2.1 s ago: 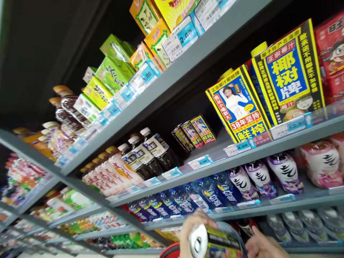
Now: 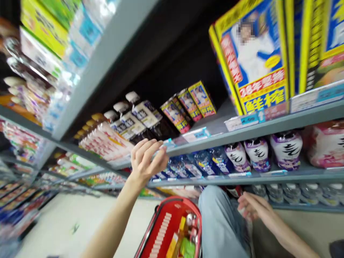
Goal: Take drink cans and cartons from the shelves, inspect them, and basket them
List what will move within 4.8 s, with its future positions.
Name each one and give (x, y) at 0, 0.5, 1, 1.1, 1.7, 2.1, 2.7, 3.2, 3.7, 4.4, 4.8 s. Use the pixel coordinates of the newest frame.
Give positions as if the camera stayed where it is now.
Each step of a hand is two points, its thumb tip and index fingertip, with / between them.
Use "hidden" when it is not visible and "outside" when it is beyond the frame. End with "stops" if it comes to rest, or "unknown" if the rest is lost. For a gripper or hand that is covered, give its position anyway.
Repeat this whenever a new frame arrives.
yellow and black coconut juice can: hidden (202, 244) (202, 244) (202, 244) (197, 242) (194, 240) (197, 207) (256, 192) (255, 197) stops
left hand: (165, 152)/(163, 149) (157, 202)/(158, 203) (194, 250)/(197, 231) (200, 254)/(203, 233) unknown
right hand: (242, 191)/(240, 203) (237, 225)/(239, 228) (239, 246)/(241, 241) (239, 246)/(242, 242) (237, 249)/(239, 242) (238, 248)/(240, 243) (229, 231)/(227, 196) (243, 204)/(247, 206) (265, 192)/(246, 206) (266, 187)/(250, 198) (264, 186)/(251, 197)

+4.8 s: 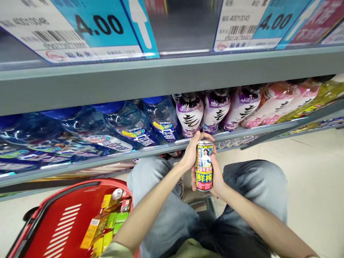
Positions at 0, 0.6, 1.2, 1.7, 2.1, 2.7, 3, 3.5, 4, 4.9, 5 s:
yellow and black coconut juice can: (204, 166) (204, 166) (205, 164) (207, 165) (208, 167) (206, 166) (207, 167) (212, 169) (208, 169) stops
left hand: (202, 131)/(212, 141) (202, 131)/(213, 142) (202, 132)/(213, 141) (203, 132)/(213, 141) (204, 133)/(213, 142) (205, 134)/(213, 142) (206, 135)/(214, 143) (208, 137)/(216, 144) (206, 136)/(215, 143) (204, 135)/(215, 146) (204, 135)/(215, 146)
right hand: (211, 154)/(196, 166) (210, 155)/(194, 164) (213, 155)/(197, 165) (213, 150)/(198, 159) (214, 150)/(198, 162) (213, 151)/(200, 162) (213, 150)/(199, 163) (215, 150)/(199, 163) (214, 149)/(202, 165) (214, 153)/(198, 167) (214, 152)/(198, 167)

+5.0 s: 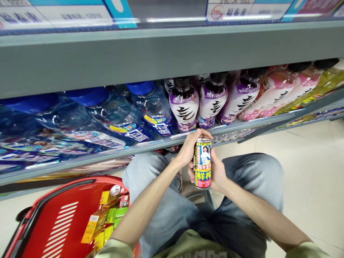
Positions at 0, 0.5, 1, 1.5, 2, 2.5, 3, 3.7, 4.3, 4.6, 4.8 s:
yellow and black coconut juice can: (203, 164) (200, 164) (201, 165) (201, 165) (205, 164) (204, 166) (204, 165) (208, 172) (202, 171) (203, 173) (204, 174)
left hand: (200, 128)/(211, 141) (196, 126)/(211, 140) (203, 130)/(212, 141) (205, 131)/(212, 141) (205, 132)/(216, 142) (206, 133)/(213, 146) (210, 138)/(215, 146) (210, 142)/(217, 149) (212, 143)/(216, 141) (213, 142)/(217, 145) (212, 143)/(217, 146)
right hand: (211, 147)/(195, 161) (207, 153)/(193, 160) (199, 163)/(192, 162) (206, 153)/(193, 162) (209, 147)/(194, 159) (209, 145)/(191, 161) (208, 144)/(195, 156) (208, 145)/(192, 166) (205, 151)/(194, 160) (204, 156)/(194, 163) (209, 154)/(195, 163)

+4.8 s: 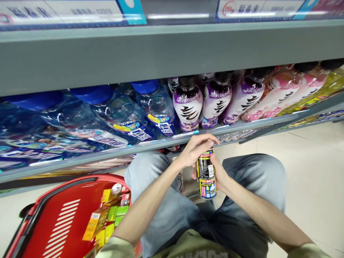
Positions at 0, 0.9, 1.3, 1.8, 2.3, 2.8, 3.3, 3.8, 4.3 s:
yellow and black coconut juice can: (206, 174) (206, 174) (208, 176) (212, 177) (210, 178) (209, 179) (196, 169) (173, 183) (159, 167)
left hand: (215, 143)/(219, 146) (216, 143)/(219, 146) (216, 145)/(220, 147) (217, 147)/(220, 148) (216, 147)/(220, 148) (216, 151)/(219, 149) (210, 154)/(211, 150) (171, 191)/(163, 175) (160, 177)/(151, 163)
right hand: (212, 154)/(197, 163) (208, 153)/(197, 163) (210, 148)/(197, 165) (212, 147)/(198, 173) (211, 148)/(201, 167) (212, 151)/(202, 166) (199, 155)/(188, 161) (183, 215)/(164, 186) (164, 178)/(163, 160)

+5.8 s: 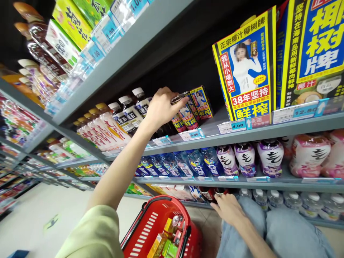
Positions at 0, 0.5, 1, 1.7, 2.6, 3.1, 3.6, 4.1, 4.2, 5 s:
yellow and black coconut juice can: (185, 112) (185, 113) (187, 113) (189, 120) (189, 120) (189, 120) (189, 120) (189, 120) (189, 120) hidden
yellow and black coconut juice can: (181, 224) (181, 224) (181, 224) hidden hidden hidden (184, 225) (174, 206) (184, 200) (306, 210)
left hand: (187, 98)/(181, 100) (192, 113)/(179, 101) (195, 114)/(181, 96) (181, 201)/(183, 201) unknown
right hand: (213, 202)/(216, 198) (213, 203)/(215, 196) (212, 204)/(214, 197) (216, 208)/(218, 200) (218, 209)/(220, 204) (217, 207)/(219, 200) (220, 205)/(220, 199) (220, 212)/(221, 205) (215, 220)/(215, 200) (276, 204)/(282, 201)

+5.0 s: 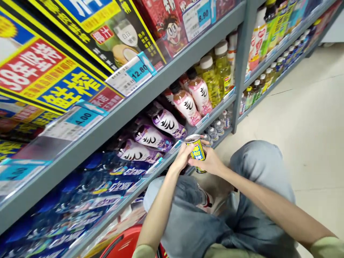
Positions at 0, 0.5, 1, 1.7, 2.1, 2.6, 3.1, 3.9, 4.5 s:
yellow and black coconut juice can: (197, 153) (205, 156) (182, 160) (181, 162) (180, 159) (182, 157) (184, 158) stops
left hand: (194, 144)/(200, 137) (198, 141)/(209, 141) (163, 147)/(181, 143) (160, 155)/(177, 147) (160, 154)/(175, 145) (159, 154)/(175, 147) (161, 151)/(175, 145) (160, 148)/(178, 142) (160, 144)/(180, 139)
right hand: (188, 162)/(192, 156) (197, 156)/(200, 154) (173, 168)/(175, 164) (168, 175)/(174, 167) (169, 174)/(176, 165) (174, 170)/(180, 153) (172, 169)/(179, 158) (174, 164)/(178, 160) (175, 161)/(179, 153)

